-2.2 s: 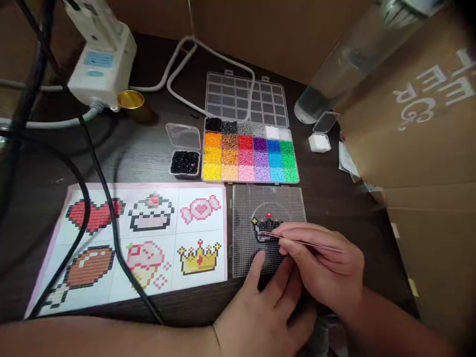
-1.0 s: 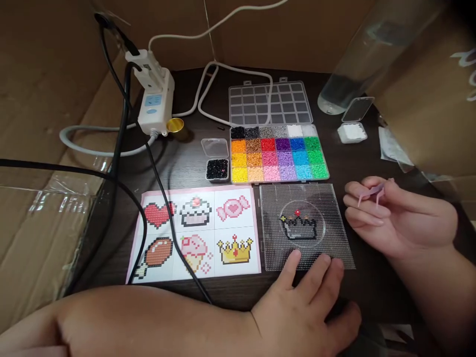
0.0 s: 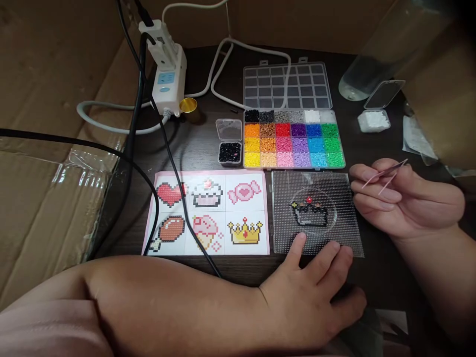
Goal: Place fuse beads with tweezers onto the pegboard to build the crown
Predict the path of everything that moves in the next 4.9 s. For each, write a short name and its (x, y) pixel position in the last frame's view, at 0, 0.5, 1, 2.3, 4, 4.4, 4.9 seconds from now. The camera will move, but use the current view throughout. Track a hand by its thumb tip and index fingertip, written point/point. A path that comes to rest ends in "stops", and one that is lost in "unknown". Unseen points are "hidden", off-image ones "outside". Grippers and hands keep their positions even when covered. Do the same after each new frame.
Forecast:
pink tweezers: (387, 173) (373, 179) (366, 178) (351, 207) (364, 197) (380, 179) (375, 179)
right hand: (385, 171)/(384, 169) (378, 178)/(366, 177) (373, 175)/(361, 176) (329, 209)/(320, 210) (344, 201)/(340, 196) (382, 170)/(365, 177) (378, 174)/(367, 179)

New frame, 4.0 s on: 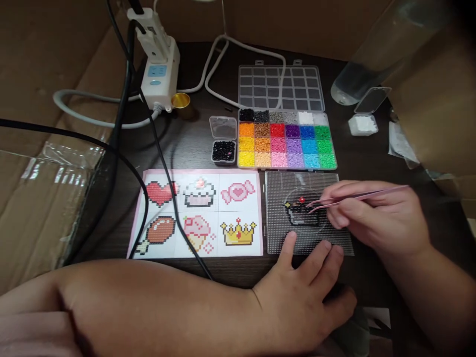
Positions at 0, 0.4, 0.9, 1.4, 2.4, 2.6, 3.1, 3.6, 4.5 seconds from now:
pink tweezers: (356, 197) (371, 180) (365, 181) (364, 184) (384, 181) (385, 181) (379, 183) (372, 181) (386, 176)
right hand: (337, 201)/(333, 197) (372, 172)/(356, 178) (368, 175)/(358, 181) (369, 180)/(357, 185) (387, 174)/(378, 177) (389, 175)/(381, 181) (383, 176)/(375, 181) (374, 175)/(369, 177) (392, 169)/(385, 172)

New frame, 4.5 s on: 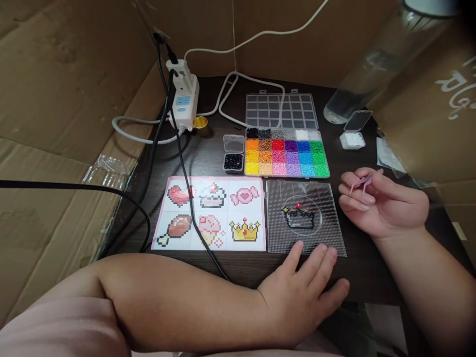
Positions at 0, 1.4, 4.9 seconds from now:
pink tweezers: (365, 180) (383, 185) (346, 125)
right hand: (369, 175)/(364, 178) (376, 186)/(371, 173) (330, 120)/(323, 128)

